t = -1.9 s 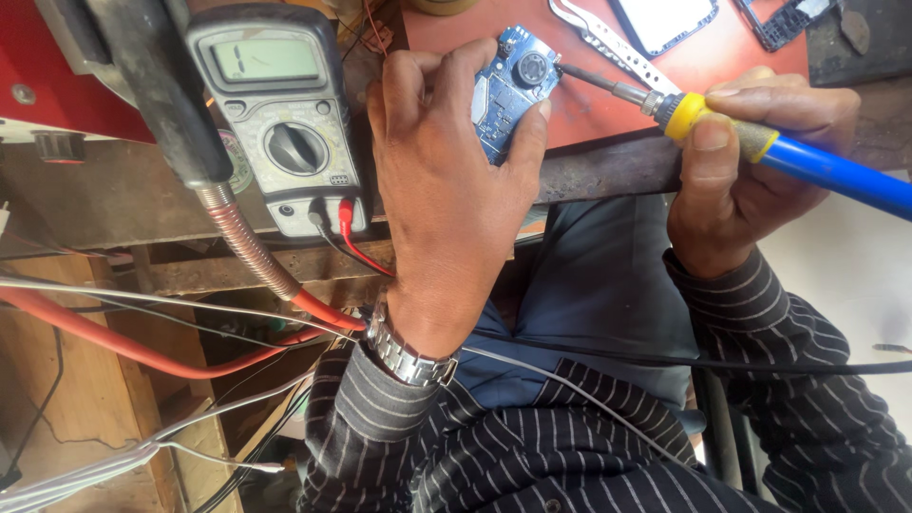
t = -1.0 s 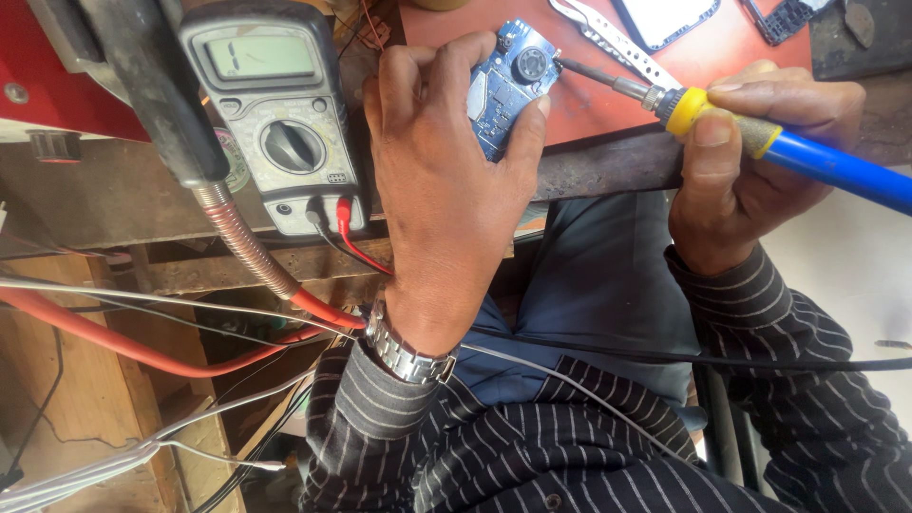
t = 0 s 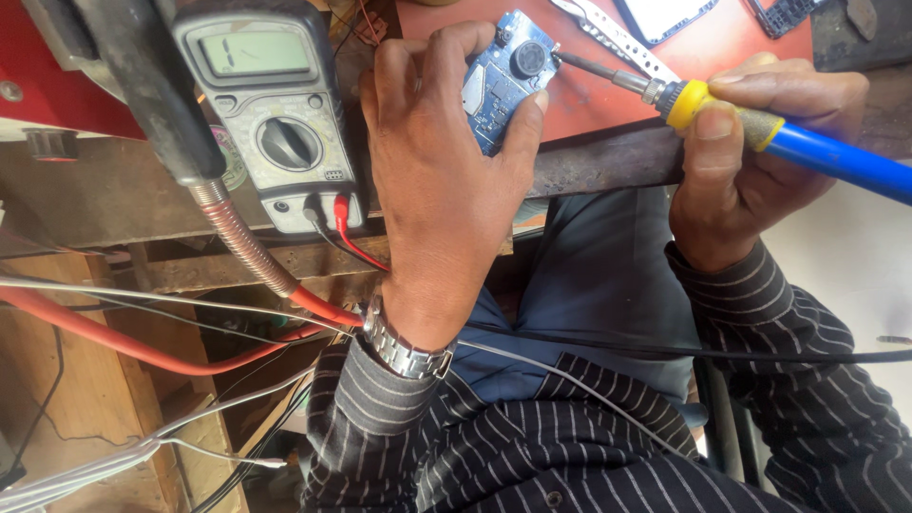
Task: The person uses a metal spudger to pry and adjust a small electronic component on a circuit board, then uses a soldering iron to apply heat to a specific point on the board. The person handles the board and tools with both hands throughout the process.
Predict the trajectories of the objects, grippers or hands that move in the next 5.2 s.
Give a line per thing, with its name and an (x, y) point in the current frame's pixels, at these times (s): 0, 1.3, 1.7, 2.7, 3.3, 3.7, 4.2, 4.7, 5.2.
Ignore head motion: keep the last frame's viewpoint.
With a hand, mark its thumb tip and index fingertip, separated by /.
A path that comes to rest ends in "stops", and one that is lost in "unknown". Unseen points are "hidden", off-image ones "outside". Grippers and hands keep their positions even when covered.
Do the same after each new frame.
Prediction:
blue and yellow soldering iron: (757, 130) (756, 128) (756, 128) (753, 131) (751, 132) (752, 131) (753, 132) (805, 147) (768, 155)
right hand: (711, 110)/(734, 88) (711, 109)/(733, 84) (712, 109)/(734, 85) (706, 112)/(717, 96) (705, 111)/(712, 102) (709, 109)/(729, 88) (707, 117)/(728, 96) (773, 127)/(795, 91) (729, 137)/(761, 106)

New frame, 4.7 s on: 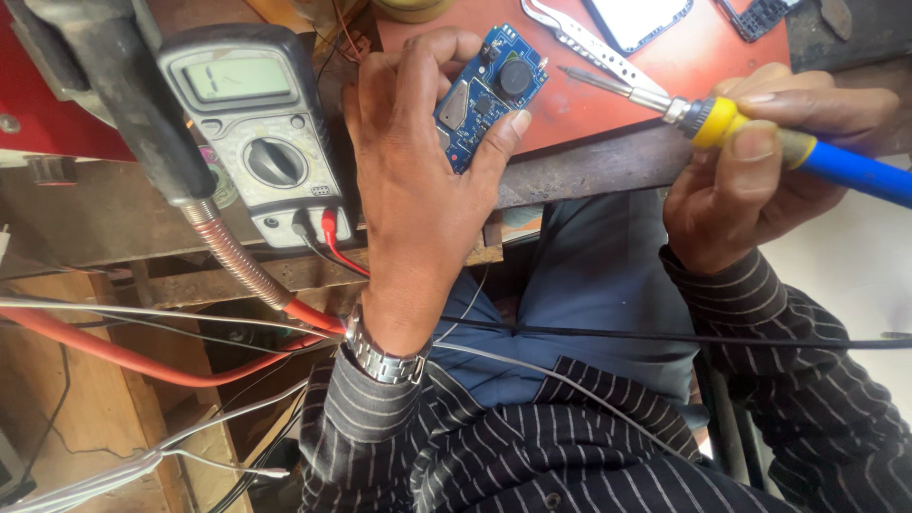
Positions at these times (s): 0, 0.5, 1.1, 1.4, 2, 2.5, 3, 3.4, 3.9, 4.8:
blue and yellow soldering iron: (789, 147) (754, 156) (736, 153) stops
right hand: (757, 128)/(778, 91) (714, 139)/(745, 107) (691, 136)/(725, 106) (693, 135)/(730, 104) stops

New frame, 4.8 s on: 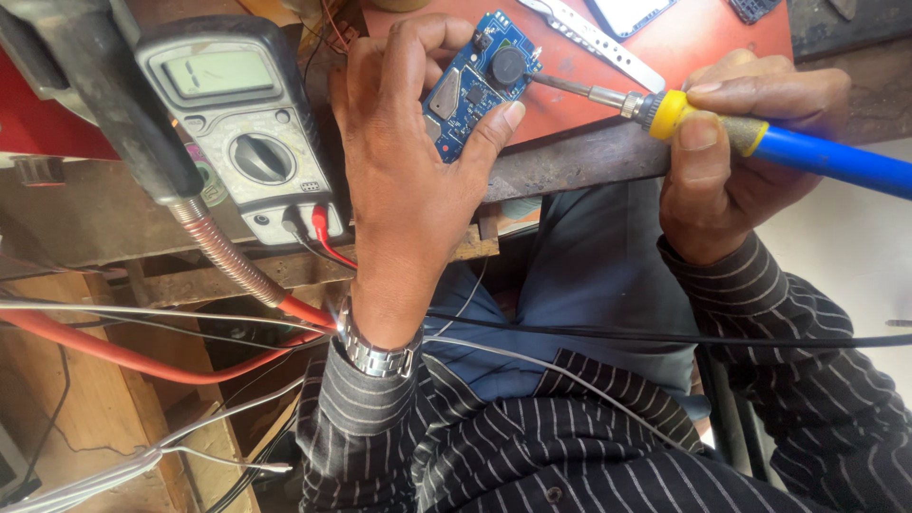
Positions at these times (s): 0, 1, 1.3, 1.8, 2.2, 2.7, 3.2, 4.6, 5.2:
blue and yellow soldering iron: (741, 134) (744, 132) (748, 136) (743, 136) (743, 135) (780, 123) (759, 125) (786, 124) (765, 127)
right hand: (698, 120)/(730, 87) (699, 116)/(731, 84) (703, 120)/(736, 87) (697, 119)/(732, 86) (696, 116)/(731, 83) (734, 101)/(766, 72) (715, 107)/(747, 79) (746, 109)/(767, 75) (722, 110)/(755, 79)

